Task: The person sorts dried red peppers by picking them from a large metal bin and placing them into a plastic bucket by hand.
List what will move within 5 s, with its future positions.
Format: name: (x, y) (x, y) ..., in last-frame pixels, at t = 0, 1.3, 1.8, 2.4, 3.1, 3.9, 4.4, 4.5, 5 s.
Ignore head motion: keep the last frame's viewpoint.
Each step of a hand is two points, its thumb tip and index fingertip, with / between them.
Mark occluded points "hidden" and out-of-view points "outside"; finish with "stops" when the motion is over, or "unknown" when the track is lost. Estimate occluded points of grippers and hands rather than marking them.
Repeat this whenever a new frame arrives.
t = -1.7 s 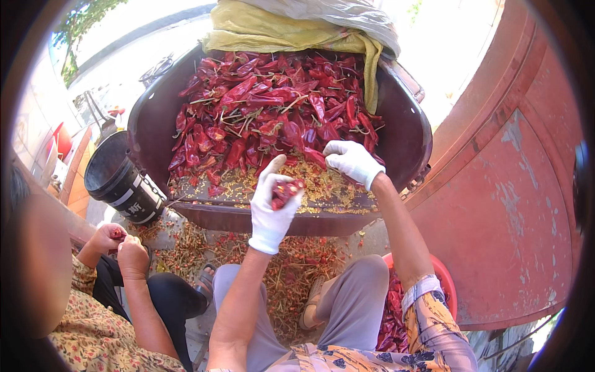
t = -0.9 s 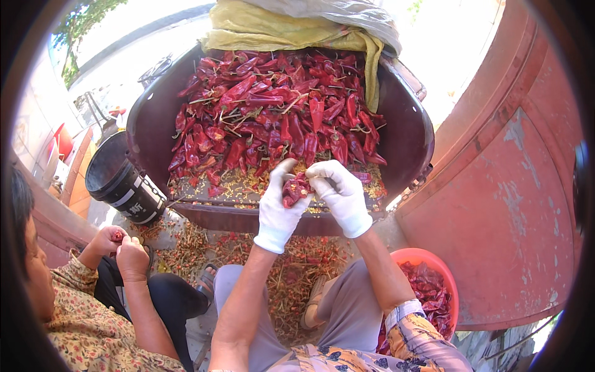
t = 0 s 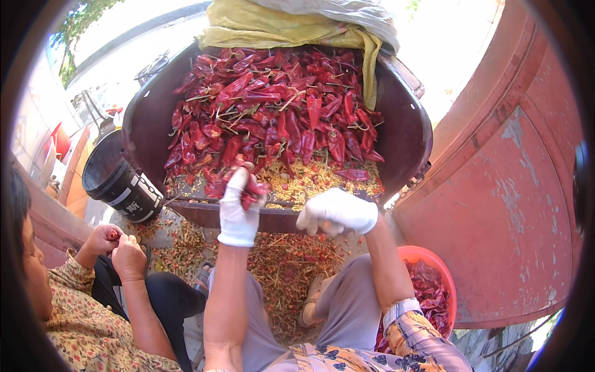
bunch of dried red peppers: (249, 189) (274, 181) (252, 185) (245, 181) (268, 175) (278, 186) (240, 179) (241, 178) (250, 173)
left hand: (246, 174)/(254, 170) (295, 182)/(292, 176) (256, 174)/(259, 173) (244, 171)/(246, 170) (269, 167)/(271, 156) (302, 191)/(296, 177) (249, 170)/(253, 166) (241, 166)/(246, 163) (249, 163)/(253, 159)
right hand: (311, 200)/(306, 210) (302, 172)/(302, 169) (322, 162)/(312, 166) (301, 155)/(298, 147) (305, 157)/(305, 156) (301, 168)/(300, 164) (300, 214)/(290, 219) (286, 255)/(284, 257) (289, 250)/(289, 250)

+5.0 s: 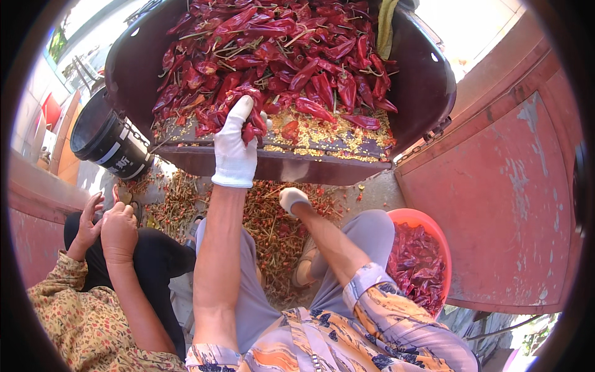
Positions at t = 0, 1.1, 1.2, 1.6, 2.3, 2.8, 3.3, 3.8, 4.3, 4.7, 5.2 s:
bunch of dried red peppers: (242, 113) (242, 116) (242, 116) (254, 113) (247, 114) (235, 116) (260, 138) (266, 132) (285, 145) stops
long dark red pepper: hidden hidden hidden hidden hidden (292, 240) (330, 181) (326, 177) (332, 172) (337, 168) (332, 176)
left hand: (240, 102)/(246, 99) (240, 102)/(245, 100) (240, 102)/(246, 100) (249, 102)/(253, 100) (241, 102)/(247, 101) (228, 105)/(236, 102) (277, 148)/(288, 124) (284, 137)/(283, 119) (309, 154)/(304, 146) (308, 151)/(300, 132) (305, 146)/(297, 125)
right hand: (283, 204)/(283, 204) (297, 221)/(310, 216) (290, 221)/(298, 217) (281, 223)/(290, 221) (295, 210)/(299, 211) (272, 216)/(273, 221) (318, 148)/(310, 136) (324, 128)/(309, 120) (320, 113)/(315, 88) (327, 127)/(319, 117) (312, 148)/(313, 130)

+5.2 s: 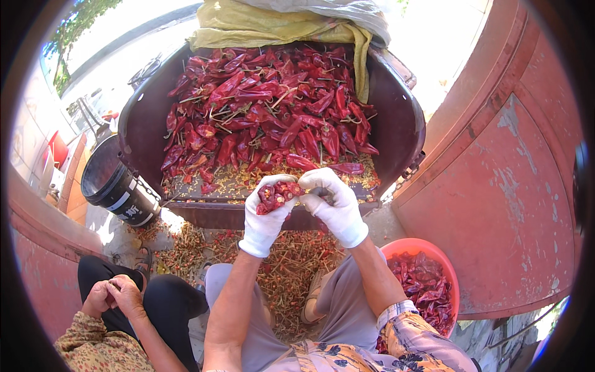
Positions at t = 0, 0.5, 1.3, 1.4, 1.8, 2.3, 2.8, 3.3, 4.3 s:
bunch of dried red peppers: (277, 196) (457, 241) hidden hidden hidden hidden hidden hidden hidden
long dark red pepper: (323, 221) (303, 220) (300, 204) (300, 206) (291, 203) (243, 191) (239, 194) (260, 196) (265, 200)
left hand: (298, 197)/(290, 180) (453, 253)/(451, 217) (298, 195)/(300, 189) (300, 197)/(302, 191) (296, 200)/(299, 200) (242, 183)/(246, 177) (254, 183)/(255, 180) (278, 189)/(280, 187) (289, 198)/(288, 191)
right hand: (304, 199)/(303, 184) (305, 178)/(286, 182) (315, 182)/(307, 173) (310, 187)/(305, 180) (307, 189)/(304, 188) (301, 213)/(292, 216) (288, 183)/(290, 174) (297, 186)/(295, 182) (295, 192)/(294, 185)

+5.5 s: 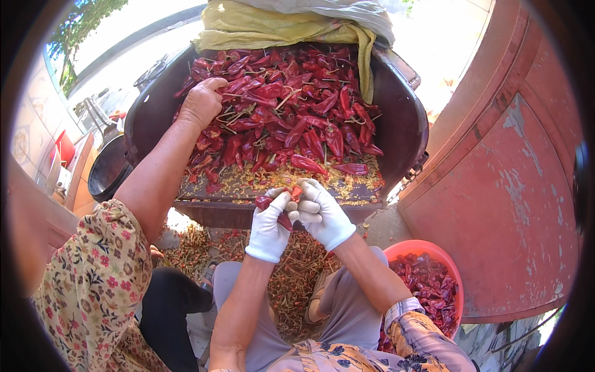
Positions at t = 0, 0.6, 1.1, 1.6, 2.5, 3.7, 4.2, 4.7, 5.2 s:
tapered dried red pepper: (308, 165) (308, 165) (308, 165) (306, 159) (301, 201) (276, 205) (286, 209) hidden hidden
small bunch of dried red peppers: (274, 210) (283, 212) (251, 201) (259, 198) (288, 191) (267, 197) (276, 197) (277, 202) (281, 202)
left hand: (281, 195)/(280, 189) (294, 202)/(289, 200) (259, 192)/(259, 185) (270, 184)/(271, 176) (300, 183)/(294, 176) (270, 185)/(275, 182) (280, 184)/(276, 182) (285, 191)/(284, 190) (294, 195)/(295, 194)
right hand: (308, 183)/(303, 182) (303, 188)/(306, 181) (304, 185)/(299, 175) (309, 168)/(314, 155) (300, 169)/(300, 160) (309, 168)/(304, 162) (301, 176)/(293, 170) (293, 191)/(289, 182) (294, 185)/(293, 178)

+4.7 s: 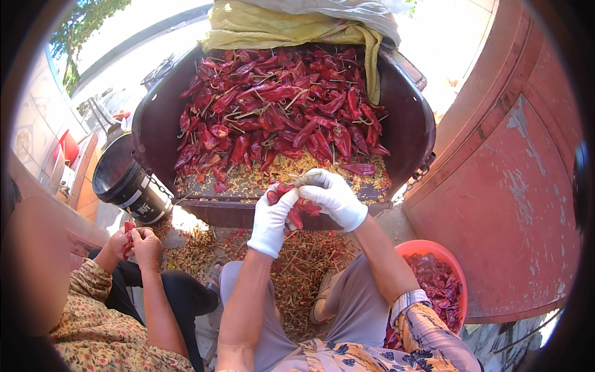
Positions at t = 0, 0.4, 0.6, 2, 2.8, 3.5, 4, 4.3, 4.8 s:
small bunch of dried red peppers: (286, 201) (291, 202) (291, 201) (292, 207) (302, 217) (265, 199) (269, 194) (273, 188) (271, 185)
left hand: (295, 190)/(293, 190) (303, 195)/(304, 194) (306, 198)/(306, 198) (297, 194)/(300, 195) (309, 205)/(315, 204) (271, 187)/(269, 186) (283, 184)/(278, 187) (285, 178)/(282, 168) (286, 177)/(281, 179)
right hand: (303, 190)/(298, 182) (304, 184)/(303, 178) (305, 181)/(304, 176) (314, 176)/(304, 175) (326, 171)/(310, 173) (332, 234)/(323, 229) (331, 151)/(339, 147) (316, 156)/(322, 153) (319, 157)/(328, 155)

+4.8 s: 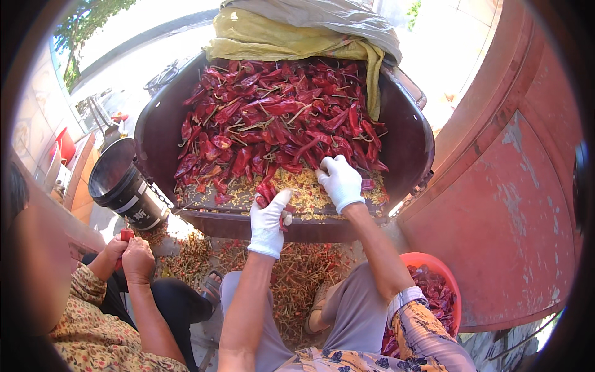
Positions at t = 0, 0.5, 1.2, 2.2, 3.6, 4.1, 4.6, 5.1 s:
small bunch of dried red peppers: (271, 198) (275, 199) (288, 199) (282, 219) (260, 201) (269, 197) (267, 203) (269, 210)
left hand: (286, 191)/(280, 193) (284, 188)/(289, 185) (306, 202)/(299, 188) (290, 214)/(292, 212) (277, 199)/(271, 188) (289, 195)/(282, 185) (283, 200)/(281, 195) (277, 203)/(278, 193)
right hand: (318, 171)/(326, 169) (315, 179)/(319, 179) (305, 186)/(303, 180) (313, 181)/(306, 181) (300, 177)/(305, 167) (301, 183)/(296, 178) (291, 198)/(291, 193) (294, 190)/(290, 193)

